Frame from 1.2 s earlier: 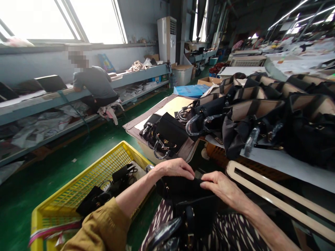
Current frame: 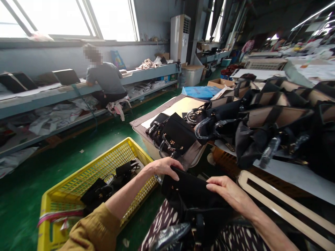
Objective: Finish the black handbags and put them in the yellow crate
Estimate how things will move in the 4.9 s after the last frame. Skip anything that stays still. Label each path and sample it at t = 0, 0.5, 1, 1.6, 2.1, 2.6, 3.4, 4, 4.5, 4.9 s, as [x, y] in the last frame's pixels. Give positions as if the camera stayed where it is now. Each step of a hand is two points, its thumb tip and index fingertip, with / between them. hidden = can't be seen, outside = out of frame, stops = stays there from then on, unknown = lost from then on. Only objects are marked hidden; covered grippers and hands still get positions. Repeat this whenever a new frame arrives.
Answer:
left hand: [178, 181]/[184, 173] [185, 171]/[182, 174] [188, 173]/[184, 177] [190, 172]/[180, 175] [191, 174]/[184, 177] [189, 177]/[187, 179] [185, 167]/[185, 172] [180, 171]/[176, 176] [181, 172]/[177, 177] [176, 164]/[176, 171]
right hand: [207, 185]/[207, 193] [204, 182]/[206, 191] [203, 178]/[212, 189] [202, 178]/[212, 187] [203, 176]/[212, 188] [202, 178]/[213, 190] [194, 176]/[197, 186] [193, 176]/[197, 187] [188, 176]/[187, 182] [183, 173]/[188, 183]

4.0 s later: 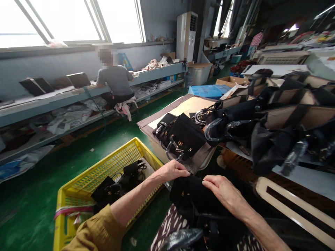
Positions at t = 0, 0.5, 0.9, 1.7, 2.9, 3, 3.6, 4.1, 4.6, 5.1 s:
black handbag with plastic-wrapped handles: [203, 211] [203, 212] [201, 210] [204, 211] [192, 210] [193, 213] [215, 209] [212, 214] [206, 223] [204, 214]
left hand: [190, 174]/[185, 179] [190, 175]/[187, 180] [185, 167]/[185, 174] [186, 176]/[184, 180] [201, 184]/[195, 186] [204, 187]/[200, 186] [205, 165]/[199, 166] [195, 181]/[191, 182] [201, 186]/[197, 187] [191, 183]/[182, 182]
right hand: [204, 180]/[209, 192] [198, 181]/[197, 187] [193, 177]/[198, 188] [218, 188]/[226, 199] [222, 183]/[220, 190] [219, 183]/[216, 190] [210, 161]/[204, 162] [214, 180]/[217, 190] [204, 185]/[202, 191] [227, 198]/[217, 189]

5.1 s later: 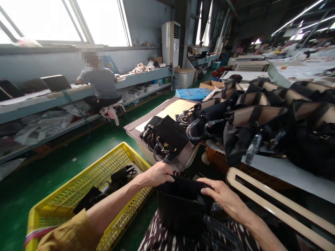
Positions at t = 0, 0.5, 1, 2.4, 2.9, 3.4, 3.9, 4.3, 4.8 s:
black handbag with plastic-wrapped handles: [184, 208] [185, 209] [184, 208] [191, 216] [190, 217] [185, 208] [194, 190] [186, 199] [188, 208]
left hand: [174, 181]/[165, 181] [172, 182]/[162, 181] [171, 180]/[163, 182] [166, 196]/[174, 176] [171, 182]/[179, 176] [166, 177]/[169, 175] [169, 165]/[170, 162] [159, 189]/[168, 178] [157, 191]/[170, 186]
right hand: [204, 190]/[196, 184] [200, 186]/[195, 184] [200, 182]/[195, 179] unknown

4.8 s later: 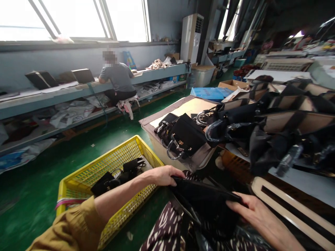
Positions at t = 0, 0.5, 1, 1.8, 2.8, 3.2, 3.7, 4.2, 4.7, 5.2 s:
black handbag with plastic-wrapped handles: [205, 209] [210, 214] [208, 212] [207, 208] [207, 207] [205, 209] [205, 208] [207, 209] stops
left hand: [173, 186]/[186, 184] [175, 183]/[185, 182] [191, 193]/[191, 179] [191, 182]/[192, 182] [194, 185]/[191, 187] [195, 186]/[192, 189] [198, 187]/[196, 190] [199, 188]/[196, 190] [200, 185]/[196, 188] [199, 198]/[200, 187]
right hand: [225, 205]/[227, 213] [229, 209]/[230, 216] [227, 203]/[231, 211] [227, 201]/[231, 209] [227, 189]/[221, 184] [229, 191]/[218, 186] [230, 192]/[217, 189] [220, 189]/[219, 196] [212, 187]/[209, 186] [202, 185]/[203, 191]

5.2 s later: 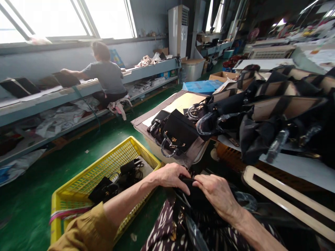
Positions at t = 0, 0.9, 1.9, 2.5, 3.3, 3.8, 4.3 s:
black handbag with plastic-wrapped handles: [200, 206] [199, 205] [199, 208] [212, 201] [200, 217] stops
left hand: [192, 195]/[193, 183] [185, 184]/[186, 178] [186, 179]/[191, 177] [204, 183]/[178, 154] [184, 186]/[187, 183] [187, 181]/[187, 183] [189, 181]/[186, 184]
right hand: [195, 181]/[197, 186] [195, 179]/[198, 184] [192, 180]/[190, 180] [206, 167]/[208, 171] [204, 189]/[216, 200] [206, 186]/[215, 198] [202, 181]/[207, 191]

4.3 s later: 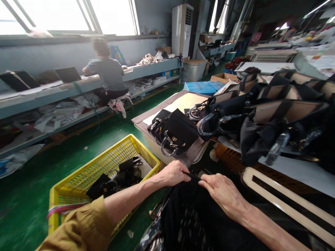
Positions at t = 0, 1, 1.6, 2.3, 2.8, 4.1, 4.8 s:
black handbag with plastic-wrapped handles: [199, 216] [199, 212] [204, 179] [186, 203] [187, 209] stops
left hand: [189, 180]/[186, 183] [186, 190]/[189, 172] [180, 161]/[182, 156] [175, 180]/[180, 178] [181, 178]/[180, 182] [180, 182]/[190, 186] [181, 184]/[191, 188]
right hand: [202, 180]/[206, 190] [194, 170]/[193, 174] [210, 148]/[211, 152] [209, 185]/[203, 182] [209, 192]/[203, 189] [201, 187]/[201, 194] [203, 185]/[214, 197]

